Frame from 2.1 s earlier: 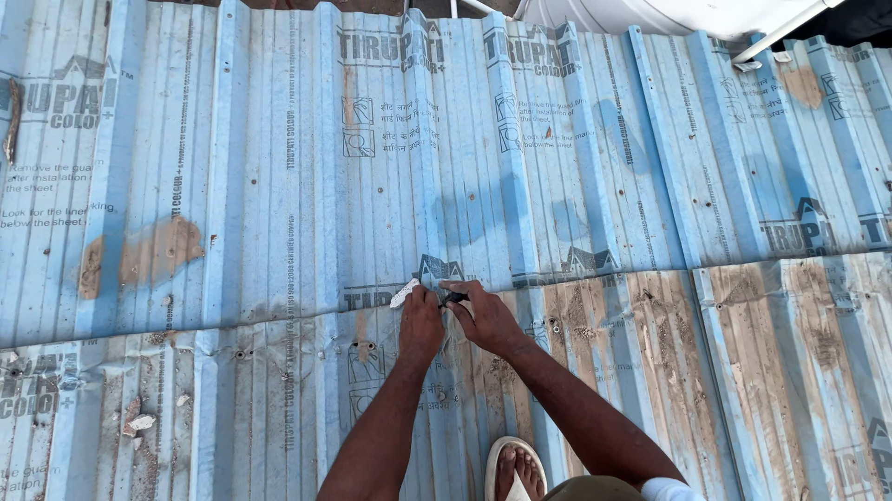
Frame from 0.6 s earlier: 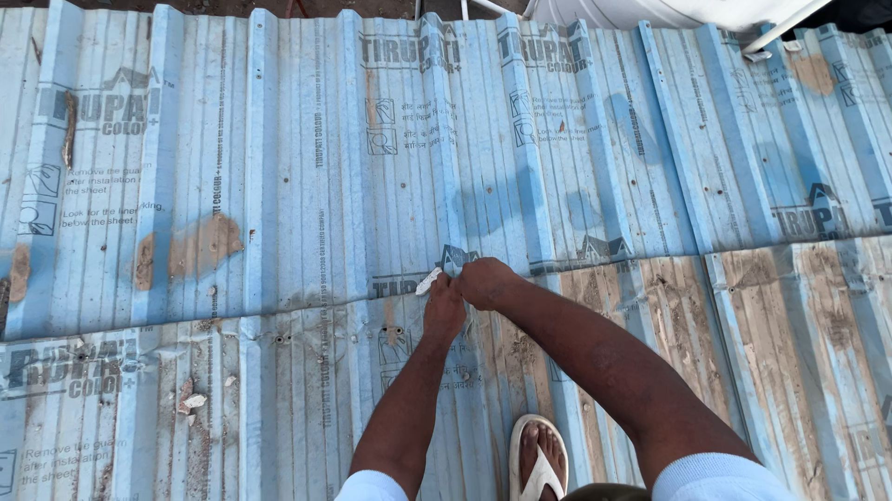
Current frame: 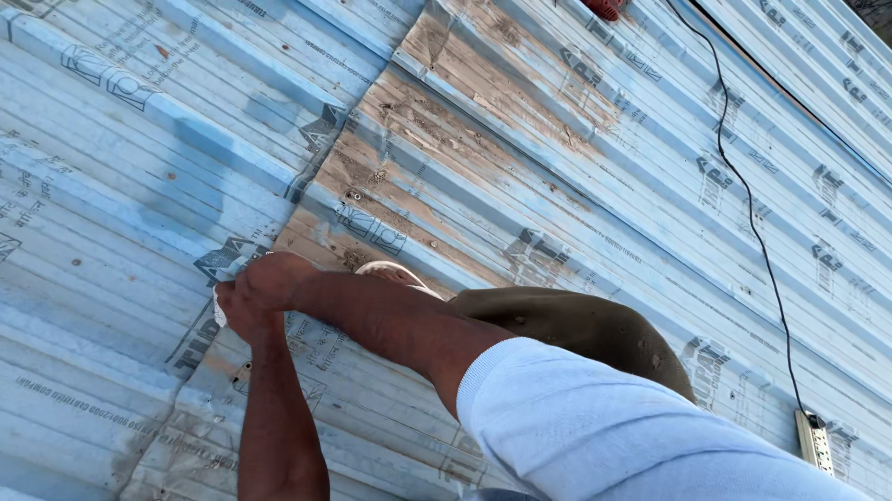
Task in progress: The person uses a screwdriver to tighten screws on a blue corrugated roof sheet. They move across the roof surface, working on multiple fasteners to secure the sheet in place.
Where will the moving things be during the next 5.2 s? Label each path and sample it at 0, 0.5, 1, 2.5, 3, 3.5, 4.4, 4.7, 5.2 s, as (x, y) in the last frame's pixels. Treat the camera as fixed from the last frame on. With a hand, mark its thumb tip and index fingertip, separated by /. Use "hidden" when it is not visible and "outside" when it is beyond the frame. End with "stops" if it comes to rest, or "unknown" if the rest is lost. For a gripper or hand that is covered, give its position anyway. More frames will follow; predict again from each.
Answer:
black-handled screwdriver: hidden hidden hidden (226, 353) (270, 285) (279, 269) (245, 286) stops
left hand: (264, 283)/(250, 279) (262, 282)/(240, 274) (267, 286)/(243, 278) (257, 305)/(241, 300) (252, 292)/(257, 294) (279, 271)/(283, 262) (261, 313)/(239, 303) (266, 295)/(245, 287) (259, 290)/(253, 283)
right hand: (251, 292)/(260, 290) (249, 306)/(226, 281) (248, 275)/(240, 257) (311, 326)/(314, 308) (288, 300)/(280, 281) (283, 269)/(273, 262) (256, 274)/(252, 257) (252, 280)/(239, 271) (249, 288)/(238, 272)

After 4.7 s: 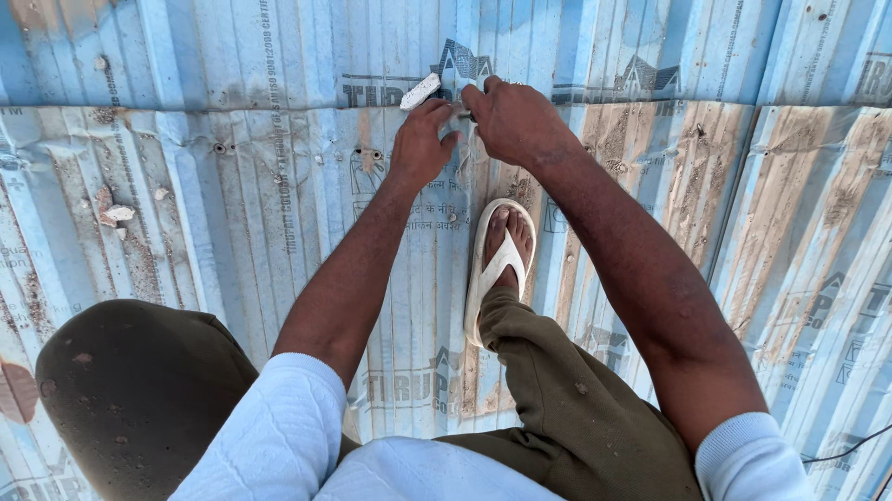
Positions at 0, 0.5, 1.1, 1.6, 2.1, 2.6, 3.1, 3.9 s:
black-handled screwdriver: (466, 114) (481, 117) (499, 109) (479, 114) (489, 109) (498, 104) (508, 99) (556, 140)
right hand: (477, 118)/(479, 99) (476, 127)/(488, 107) (490, 114)/(515, 112) (488, 127)/(493, 104) (497, 141)/(482, 118) (490, 134)/(484, 116) (524, 111)/(526, 103) (559, 152)/(571, 144)

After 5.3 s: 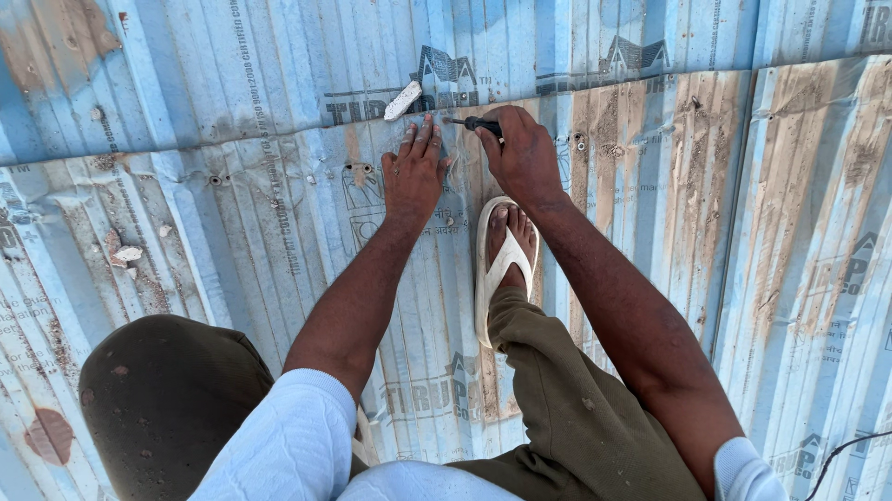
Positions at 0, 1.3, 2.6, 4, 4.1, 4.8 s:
black-handled screwdriver: (478, 124) hidden hidden (381, 273) stops
left hand: (447, 161)/(434, 130) (449, 160)/(436, 135) (464, 115)/(461, 96) (382, 255)/(351, 269) (382, 251)/(353, 264) (388, 251)/(358, 266)
right hand: (480, 131)/(494, 125) (445, 122)/(443, 107) (495, 120)/(498, 110) (433, 120)/(437, 113) (434, 116)/(435, 109) (436, 126)/(437, 117)

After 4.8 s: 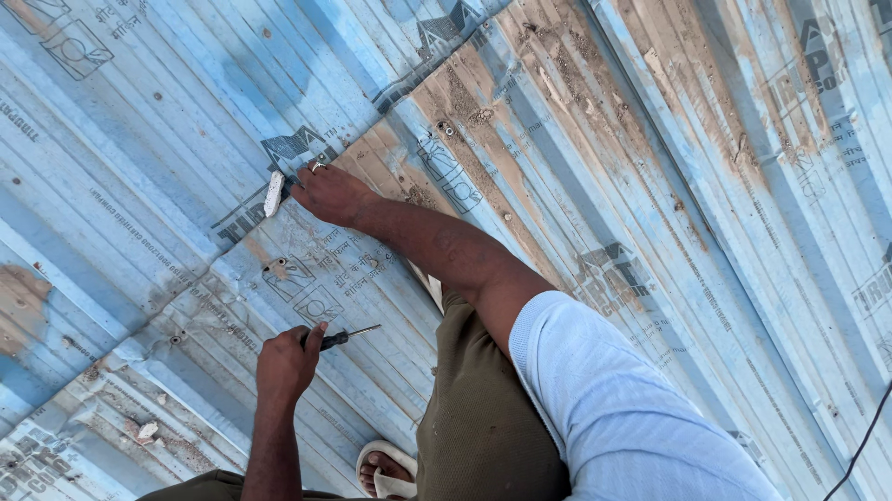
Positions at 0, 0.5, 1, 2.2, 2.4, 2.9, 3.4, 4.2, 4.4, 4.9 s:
black-handled screwdriver: (334, 340) (292, 276) (337, 173) (206, 159) (184, 211) (276, 283) (318, 259) (341, 272) (333, 276) (339, 269)
left hand: (324, 324)/(311, 348) (279, 284)/(292, 306) (347, 191)/(349, 204) (246, 179)/(228, 189) (250, 276)/(234, 285) (247, 395)/(206, 422) (226, 383)/(188, 409) (203, 374)/(186, 401) stops
right hand: (314, 196)/(310, 188) (320, 187)/(324, 176) (486, 65)/(495, 20) (205, 166)/(228, 179) (193, 223)/(203, 224) (291, 298)/(290, 282) (334, 271)/(333, 254) (343, 286)/(358, 270) (337, 285)/(349, 272) (338, 280)/(356, 265)

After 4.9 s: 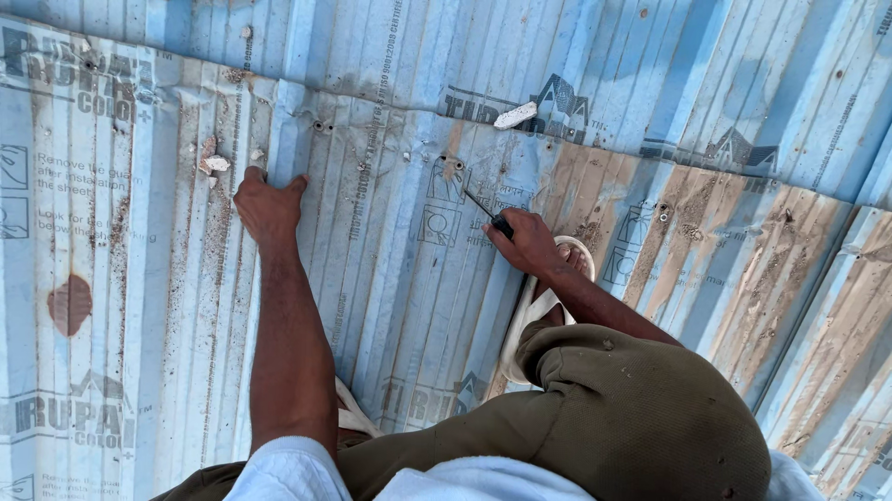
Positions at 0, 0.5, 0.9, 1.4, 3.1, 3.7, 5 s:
black-handled screwdriver: (495, 220) (605, 141) (805, 200) (481, 334) (424, 422) (470, 448) (447, 445)
blue corrugated roof sheet: (446, 341) (450, 352) (442, 366) (451, 443) outside outside outside
left hand: (305, 178)/(267, 179) (294, 181)/(263, 187) (294, 184)/(264, 184) (350, 253)/(333, 258) (182, 255)/(172, 272) outside outside
right hand: (487, 227)/(508, 230) (578, 155)/(592, 170) (760, 205)/(776, 231) (450, 343)/(450, 339) (378, 442)/(416, 405) (425, 469)/(461, 420) (409, 467)/(444, 433)

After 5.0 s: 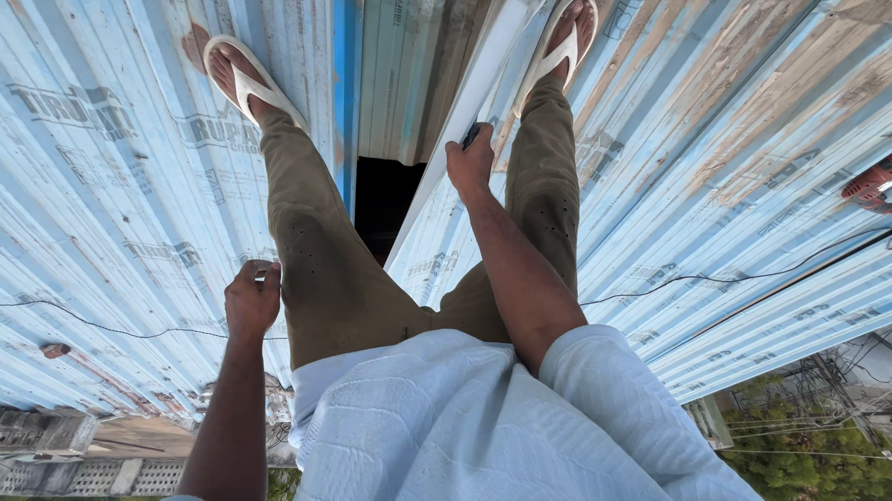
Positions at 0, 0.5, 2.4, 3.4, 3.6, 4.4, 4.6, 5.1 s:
black-handled screwdriver: (471, 134) (410, 78) (517, 84) (533, 112) (533, 111) (587, 167) (620, 223) (589, 287)
blue corrugated roof sheet: (453, 223) (448, 165) (592, 188) (498, 129) (479, 129) (457, 143) stops
left hand: (275, 264)/(269, 266) (236, 298)/(238, 297) outside outside outside (245, 179)/(219, 167) (224, 224)/(206, 213) (135, 229)/(128, 207)
right hand: (452, 142)/(470, 128) (385, 93)/(413, 82) (504, 83)/(500, 100) (522, 108)/(515, 117) (520, 109)/(515, 120) (583, 158)/(577, 167) (609, 216)/(601, 224) (581, 291)/(574, 295)

